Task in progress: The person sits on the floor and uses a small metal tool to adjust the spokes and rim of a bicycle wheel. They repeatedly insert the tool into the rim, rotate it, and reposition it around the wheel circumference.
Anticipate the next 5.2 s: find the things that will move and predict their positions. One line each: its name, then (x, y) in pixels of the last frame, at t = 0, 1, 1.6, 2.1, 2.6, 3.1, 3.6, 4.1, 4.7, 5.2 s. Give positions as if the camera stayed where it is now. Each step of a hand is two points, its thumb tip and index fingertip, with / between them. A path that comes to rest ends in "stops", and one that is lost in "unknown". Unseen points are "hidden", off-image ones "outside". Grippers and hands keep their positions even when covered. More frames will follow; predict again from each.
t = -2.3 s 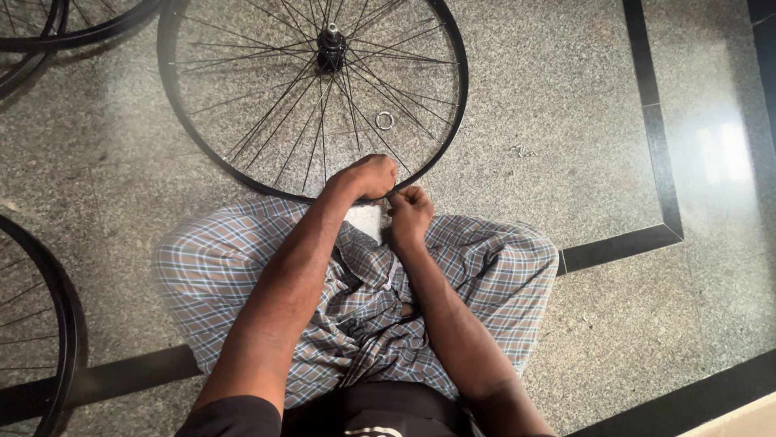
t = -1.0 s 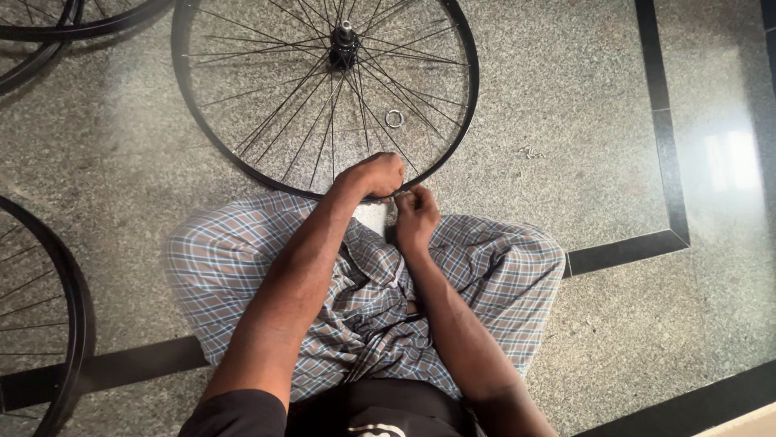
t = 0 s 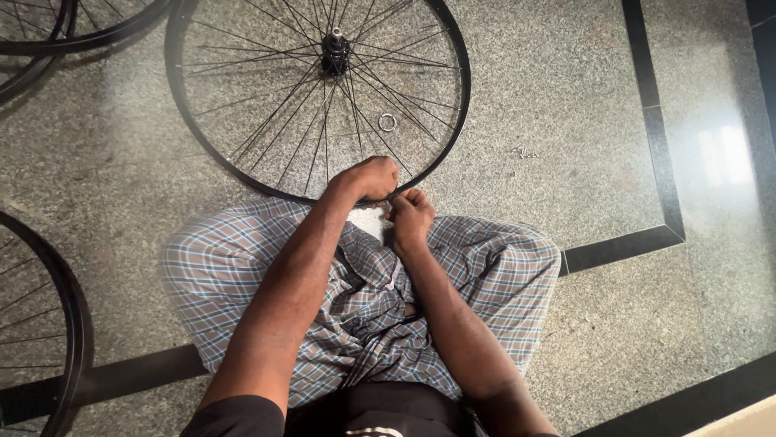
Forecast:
black spoked bicycle wheel: (329, 62) (328, 60) (326, 63) (326, 60) (328, 54) (324, 59) (309, 65) (316, 69) (303, 82) (296, 65)
left hand: (385, 186)/(390, 188) (388, 184)/(391, 187) (386, 187)/(389, 189) (387, 181)/(391, 181) (387, 180)/(394, 179) (388, 175)/(386, 173) (363, 175)/(364, 172) (356, 177)/(352, 167) (311, 155)/(294, 138) (305, 131)/(293, 109)
right hand: (396, 199)/(397, 199) (399, 199)/(401, 199) (398, 197)/(400, 198) (396, 195)/(398, 196) (403, 190)/(399, 193) (405, 197)/(405, 193) (408, 179)/(398, 186) (383, 182)/(383, 194) (369, 199)/(366, 188) (355, 108)/(361, 92)

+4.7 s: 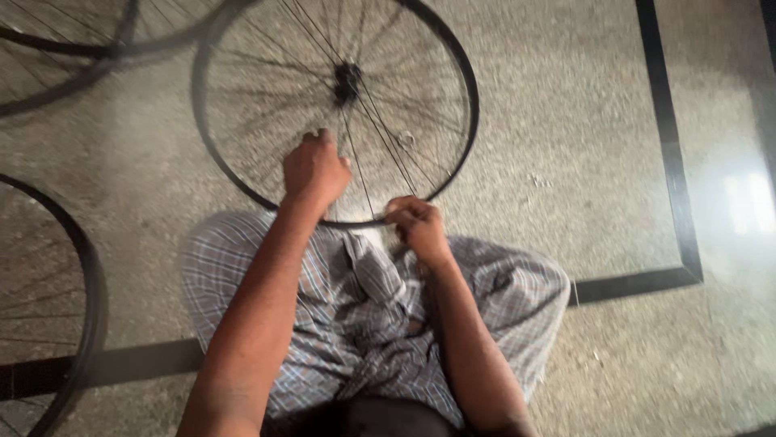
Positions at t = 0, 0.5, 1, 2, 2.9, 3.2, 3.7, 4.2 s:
black spoked bicycle wheel: (342, 87) (338, 70) (336, 73) (321, 83) (328, 97) (335, 92) (334, 73) (334, 73)
left hand: (341, 158)/(326, 140) (337, 134)/(329, 112) (331, 136)/(326, 129) (378, 142)/(372, 144) (388, 147)/(383, 160) (386, 163)/(382, 166) (388, 195)/(384, 192) (352, 181)/(345, 178)
right hand: (392, 207)/(390, 196) (390, 117)/(397, 102) (380, 115)/(384, 114) (398, 163)/(386, 172) (394, 181)/(402, 178) (416, 183)/(414, 181) (454, 184)/(453, 175) (447, 185)/(441, 184)

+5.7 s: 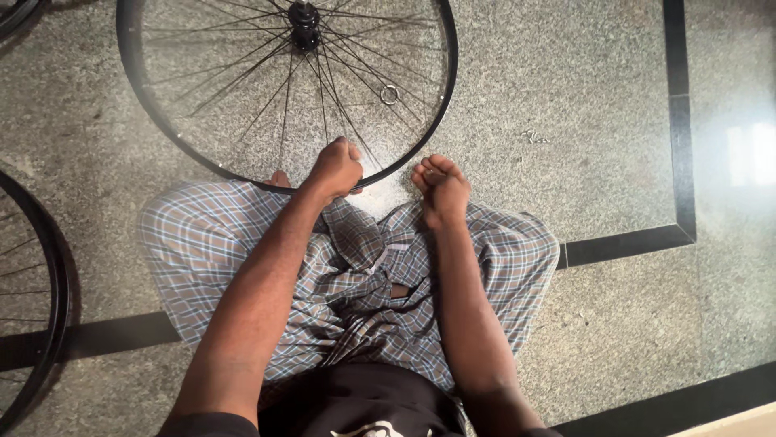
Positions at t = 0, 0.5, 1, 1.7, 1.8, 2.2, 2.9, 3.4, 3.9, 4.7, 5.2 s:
black spoked bicycle wheel: (298, 36) (298, 27) (303, 29) (311, 38) (313, 38) (317, 35) (320, 33) (319, 31) (325, 30) (303, 9) (305, 38)
left hand: (354, 166)/(356, 157) (357, 122)/(357, 121) (370, 131)/(368, 140) (386, 157)/(378, 155) (390, 158)/(379, 151) (396, 148)/(389, 150) (395, 150)/(387, 152) (395, 152)/(385, 152) (400, 150)/(390, 152) (374, 128)/(364, 129) (390, 160)/(387, 152)
right hand: (429, 170)/(431, 157) (424, 166)/(419, 158) (424, 161)/(421, 153) (407, 175)/(405, 177) (408, 177)/(405, 180) (409, 183)/(408, 177) (393, 182)/(398, 179) (394, 183)/(401, 182) (396, 180)/(403, 179) (378, 151)/(385, 150) (403, 184)/(412, 181)

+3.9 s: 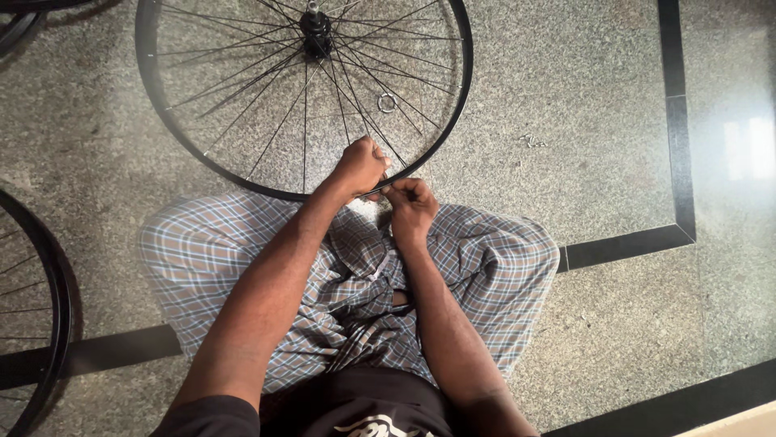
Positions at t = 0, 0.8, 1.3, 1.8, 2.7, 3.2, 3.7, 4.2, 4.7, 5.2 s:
black spoked bicycle wheel: (312, 44) (289, 24) (292, 52) (290, 48) (295, 50) (323, 64) (355, 64) (336, 47) (330, 51) (325, 47)
left hand: (391, 159)/(381, 161) (365, 138)/(355, 139) (382, 169)/(379, 161) (395, 170)/(382, 178) (398, 165)/(387, 170) (404, 177)/(396, 181) (432, 182)/(421, 186) (406, 182)/(396, 191) (391, 169)/(392, 174) (369, 175)/(360, 169)
right hand: (389, 189)/(395, 187) (369, 160)/(376, 159) (395, 192)/(404, 189) (394, 189)/(403, 186) (396, 190)/(402, 187) (407, 193)/(413, 192) (430, 200)/(432, 200) (407, 195)/(410, 198) (400, 192)/(401, 193) (510, 161)/(543, 154)

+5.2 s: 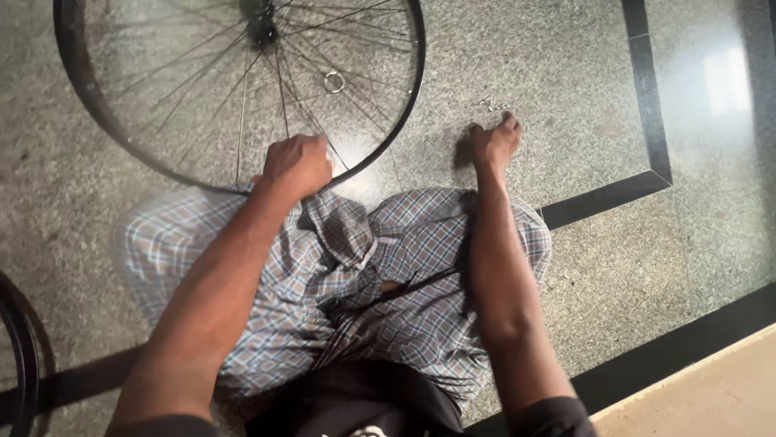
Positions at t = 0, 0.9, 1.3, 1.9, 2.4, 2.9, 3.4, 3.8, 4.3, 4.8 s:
left hand: (325, 161)/(316, 156) (362, 145)/(359, 140) (354, 156)/(353, 156) (369, 144)/(366, 151) stops
right hand: (471, 127)/(504, 114) (451, 129)/(449, 132) (445, 135)/(456, 127) (499, 113)/(503, 102) (394, 161)/(392, 158) (380, 165)/(381, 159) (376, 163)/(378, 160) stops

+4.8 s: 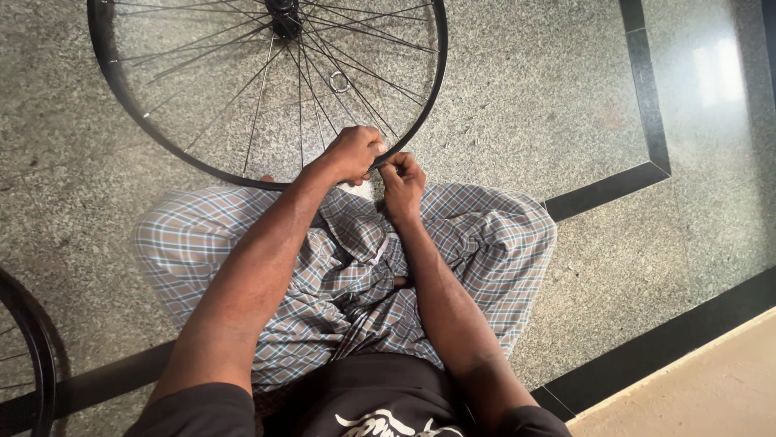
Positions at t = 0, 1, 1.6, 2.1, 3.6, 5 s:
black spoked bicycle wheel: (276, 25) (278, 24) (279, 24) (285, 21) (303, 35) (265, 34)
left hand: (383, 146)/(380, 152) (385, 149)/(378, 158) (384, 145)/(375, 155) (385, 148)/(376, 156) (341, 174)/(328, 182) (321, 87)/(301, 69)
right hand: (386, 163)/(387, 165) (382, 166)/(386, 166) (383, 166)/(387, 164) (385, 166)/(388, 165) (441, 156)/(436, 147) (348, 86)/(364, 88)

